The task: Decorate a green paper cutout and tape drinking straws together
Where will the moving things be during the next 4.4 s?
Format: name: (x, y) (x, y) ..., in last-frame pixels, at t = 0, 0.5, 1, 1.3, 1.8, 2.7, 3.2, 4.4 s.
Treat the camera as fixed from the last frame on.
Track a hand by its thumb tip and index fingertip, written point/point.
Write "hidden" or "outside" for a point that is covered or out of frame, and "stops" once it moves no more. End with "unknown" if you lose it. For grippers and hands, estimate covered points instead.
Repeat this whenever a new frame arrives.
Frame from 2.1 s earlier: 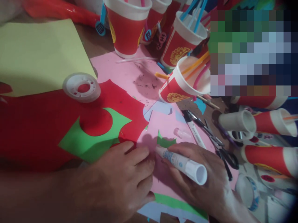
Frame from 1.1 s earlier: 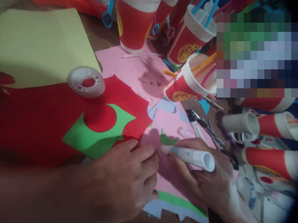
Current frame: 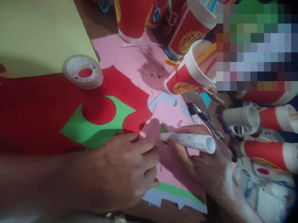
white glue stick: (189, 141) (189, 146) (188, 140) (189, 145) (189, 140) (188, 139) (187, 139) (188, 134)
left hand: (148, 177)/(147, 172) (148, 174)/(148, 172) (148, 177)/(148, 171) (146, 178)/(145, 174) (147, 176)/(147, 173) (147, 174)/(147, 171) (152, 169)/(145, 171) (159, 169)/(150, 168)
right hand: (172, 137)/(174, 135) (173, 144)/(176, 144) (170, 138)/(175, 138) (172, 142)/(175, 141) (173, 138)/(177, 138) (171, 139)/(176, 140) (172, 140)/(176, 140) (175, 136)/(186, 148)

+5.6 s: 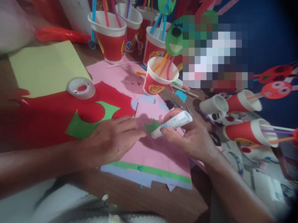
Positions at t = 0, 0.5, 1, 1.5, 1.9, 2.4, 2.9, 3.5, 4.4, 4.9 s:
white glue stick: (172, 124) (168, 138) (172, 133) (169, 138) (182, 131) (182, 127) (171, 132) (171, 130) (172, 126) (168, 126)
left hand: (135, 136)/(146, 137) (135, 137)/(140, 142) (133, 125)/(142, 125) (141, 138)/(145, 140) (143, 142)/(141, 145) (147, 143)/(147, 143) (149, 146)/(146, 144) (150, 148)/(146, 146) (155, 152)/(148, 145) (155, 152)/(147, 146)
right hand: (162, 129)/(164, 129) (160, 147)/(157, 141) (162, 141)/(161, 137) (161, 146)/(158, 141) (174, 138)/(172, 136) (173, 133)/(173, 129) (162, 137)/(163, 134) (164, 136)/(166, 136) (163, 131)/(167, 130) (159, 132)/(162, 131)

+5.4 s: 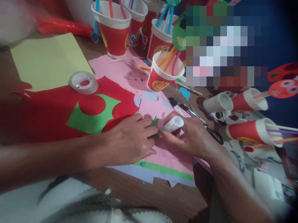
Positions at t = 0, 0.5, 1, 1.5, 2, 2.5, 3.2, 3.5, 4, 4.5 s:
white glue stick: (172, 126) (176, 123) (172, 123) (174, 121) (171, 123) (188, 112) (193, 106) (196, 103) (194, 103) (165, 111)
small green paper cutout: (155, 125) (155, 125) (155, 125) (155, 124) (155, 125) (155, 124) (169, 126) (162, 136) (154, 126) (154, 126)
left hand: (157, 149)/(149, 143) (156, 151)/(150, 142) (156, 150)/(149, 142) (156, 150)/(150, 142) (157, 150)/(150, 143) (155, 149)/(151, 142) (163, 150)/(169, 137) (158, 137)/(163, 137) (170, 120)/(167, 110) (169, 100)/(170, 102)
right hand: (162, 132)/(167, 131) (165, 129)/(170, 129) (163, 130)/(167, 129) (163, 127)/(168, 126) (163, 129)/(167, 128) (180, 110)/(182, 112) (195, 102)/(189, 103) (199, 106)/(191, 101) (201, 115)/(194, 100) (187, 105)/(162, 146)

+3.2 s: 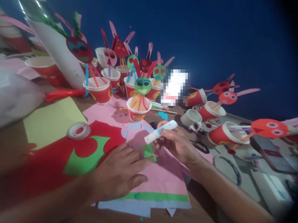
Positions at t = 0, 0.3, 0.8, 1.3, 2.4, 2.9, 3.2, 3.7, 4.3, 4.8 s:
white glue stick: (161, 132) (158, 132) (152, 135) (137, 143) (125, 144) (126, 143) stops
small green paper cutout: (149, 152) (143, 163) (130, 157) stops
left hand: (148, 176)/(153, 161) (141, 164)/(145, 163) (139, 151)/(141, 141) (133, 139)/(139, 136) (128, 143)/(133, 143) (132, 148)/(137, 144) (134, 149)/(137, 146) (132, 146)/(137, 143) (134, 147)/(139, 143) (135, 147)/(137, 142)
right hand: (159, 130)/(159, 130) (158, 135)/(156, 130) (155, 143)/(153, 132) (153, 134)/(143, 172) (143, 144)/(130, 171) (138, 157)/(137, 160) (138, 150)/(141, 160) (139, 156)/(137, 154) (140, 145)/(141, 157) (140, 151)/(139, 152)

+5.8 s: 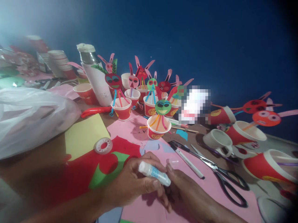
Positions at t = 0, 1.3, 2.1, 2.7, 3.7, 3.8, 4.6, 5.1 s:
white glue stick: (154, 173) (143, 148) (137, 144) (140, 153) (136, 167) stops
left hand: (161, 182)/(166, 172) (152, 154)/(150, 144) (143, 147)/(141, 146) (145, 160)/(143, 158) (120, 177)/(129, 160) (118, 189)/(125, 176) (156, 213)/(154, 216) (153, 214)/(155, 212)
right hand: (167, 162)/(163, 197) (174, 171)/(169, 174) (173, 174)/(168, 180) (170, 177)/(166, 181) (169, 181)/(166, 187) (168, 181)/(165, 187) (164, 186)/(166, 189) (167, 184)/(165, 186)

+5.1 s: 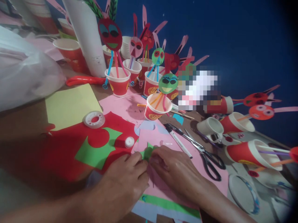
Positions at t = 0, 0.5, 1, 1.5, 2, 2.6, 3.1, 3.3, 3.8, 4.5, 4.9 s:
small round pink paper piece with black markings: hidden hidden hidden hidden (162, 167) (165, 178) (161, 181) (158, 181) (160, 186) (164, 174) (163, 168)
left hand: (141, 183)/(142, 182) (147, 180)/(144, 183) (145, 181)/(143, 183) (145, 181)/(143, 185) (152, 187)/(155, 192) (161, 182)/(152, 193) (160, 174)/(147, 186) (155, 177)/(146, 178) (157, 181)/(147, 183) (169, 174)/(154, 177) (166, 165)/(152, 171)
right hand: (157, 161)/(155, 162) (158, 161)/(155, 162) (157, 161)/(153, 160) (158, 164)/(154, 164) (161, 170)/(164, 170) (165, 183)/(167, 184) (165, 194)/(156, 178) (169, 179)/(156, 170) (169, 185)/(163, 190) (169, 176)/(173, 178) (167, 169)/(171, 171)

